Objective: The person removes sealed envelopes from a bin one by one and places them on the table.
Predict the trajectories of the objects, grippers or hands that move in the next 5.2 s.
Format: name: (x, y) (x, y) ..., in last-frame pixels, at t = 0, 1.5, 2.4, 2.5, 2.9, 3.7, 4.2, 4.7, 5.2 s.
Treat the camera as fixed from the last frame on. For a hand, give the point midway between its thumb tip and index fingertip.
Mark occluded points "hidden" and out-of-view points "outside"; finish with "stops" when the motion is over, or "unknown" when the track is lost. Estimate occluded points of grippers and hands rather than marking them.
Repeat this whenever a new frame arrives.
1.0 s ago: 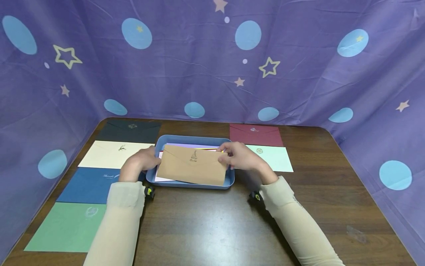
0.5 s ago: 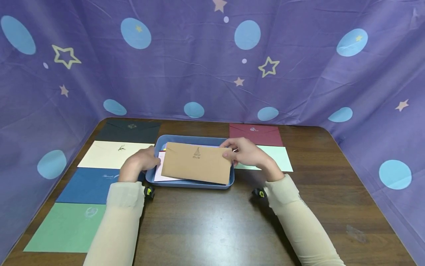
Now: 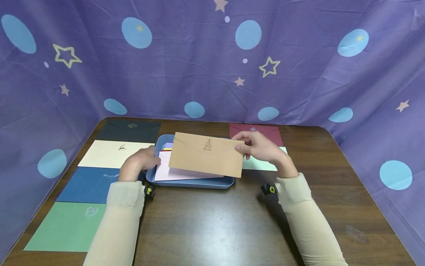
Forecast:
brown kraft envelope: (207, 154) (262, 165) (269, 177) (268, 178) (269, 183) (267, 186) stops
right hand: (228, 146) (281, 156) (284, 167) (284, 169) (286, 174) (285, 176) (285, 176) (285, 176) (286, 170)

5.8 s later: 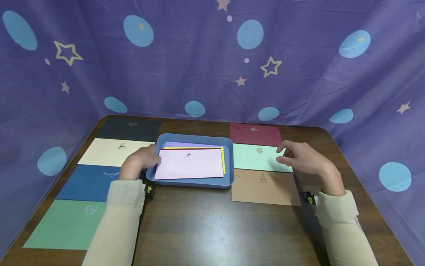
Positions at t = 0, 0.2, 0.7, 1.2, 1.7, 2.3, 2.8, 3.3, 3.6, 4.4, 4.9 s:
pale pink envelope: (190, 163) (190, 163) (190, 163) (189, 163) (189, 165) (188, 167) (190, 167) (196, 166) (207, 163) (250, 190) (269, 213)
right hand: (272, 157) (264, 156) (222, 151) (207, 157) (207, 156) (209, 159) (210, 156) (216, 155) (229, 154) (272, 178) (290, 202)

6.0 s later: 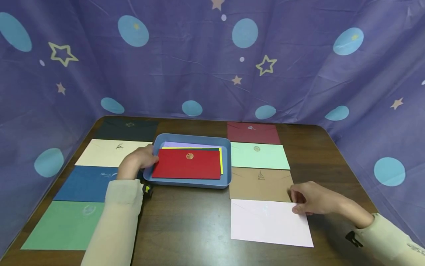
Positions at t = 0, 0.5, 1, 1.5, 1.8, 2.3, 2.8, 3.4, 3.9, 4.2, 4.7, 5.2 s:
right hand: (289, 209) (286, 210) (288, 211) (287, 209) (284, 207) (246, 172) (210, 157) (207, 155) (206, 157) (207, 159) (208, 159) (211, 159)

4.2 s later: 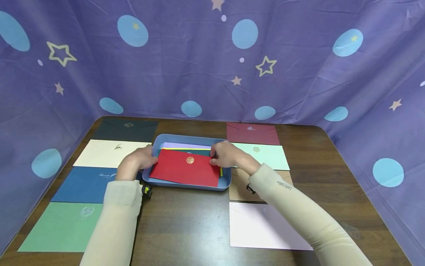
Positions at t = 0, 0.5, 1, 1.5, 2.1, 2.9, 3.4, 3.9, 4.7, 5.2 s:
bright red envelope: (186, 168) (188, 167) (190, 166) (190, 166) (211, 148) (287, 128) (312, 131) (317, 134) (306, 139) (303, 140)
right hand: (206, 160) (208, 160) (211, 160) (212, 160) (235, 140) (309, 119) (333, 123) (338, 124) (326, 131) (323, 133)

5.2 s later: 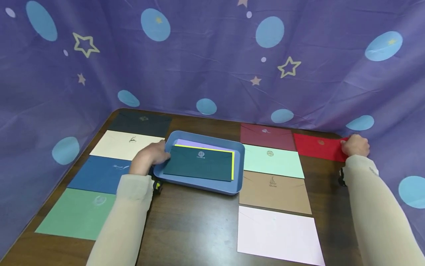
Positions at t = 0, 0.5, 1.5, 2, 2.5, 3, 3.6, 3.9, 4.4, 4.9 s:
right hand: (343, 142) (342, 142) (339, 135) (324, 142) (311, 131) (242, 141) (216, 155) (217, 154) (217, 155) (216, 159)

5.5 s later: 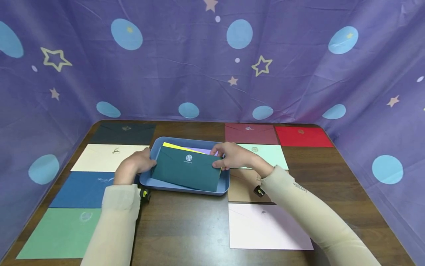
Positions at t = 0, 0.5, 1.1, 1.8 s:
dark teal envelope: (187, 168) (193, 162) (196, 156) hidden
right hand: (207, 161) (212, 153) (214, 146) unknown

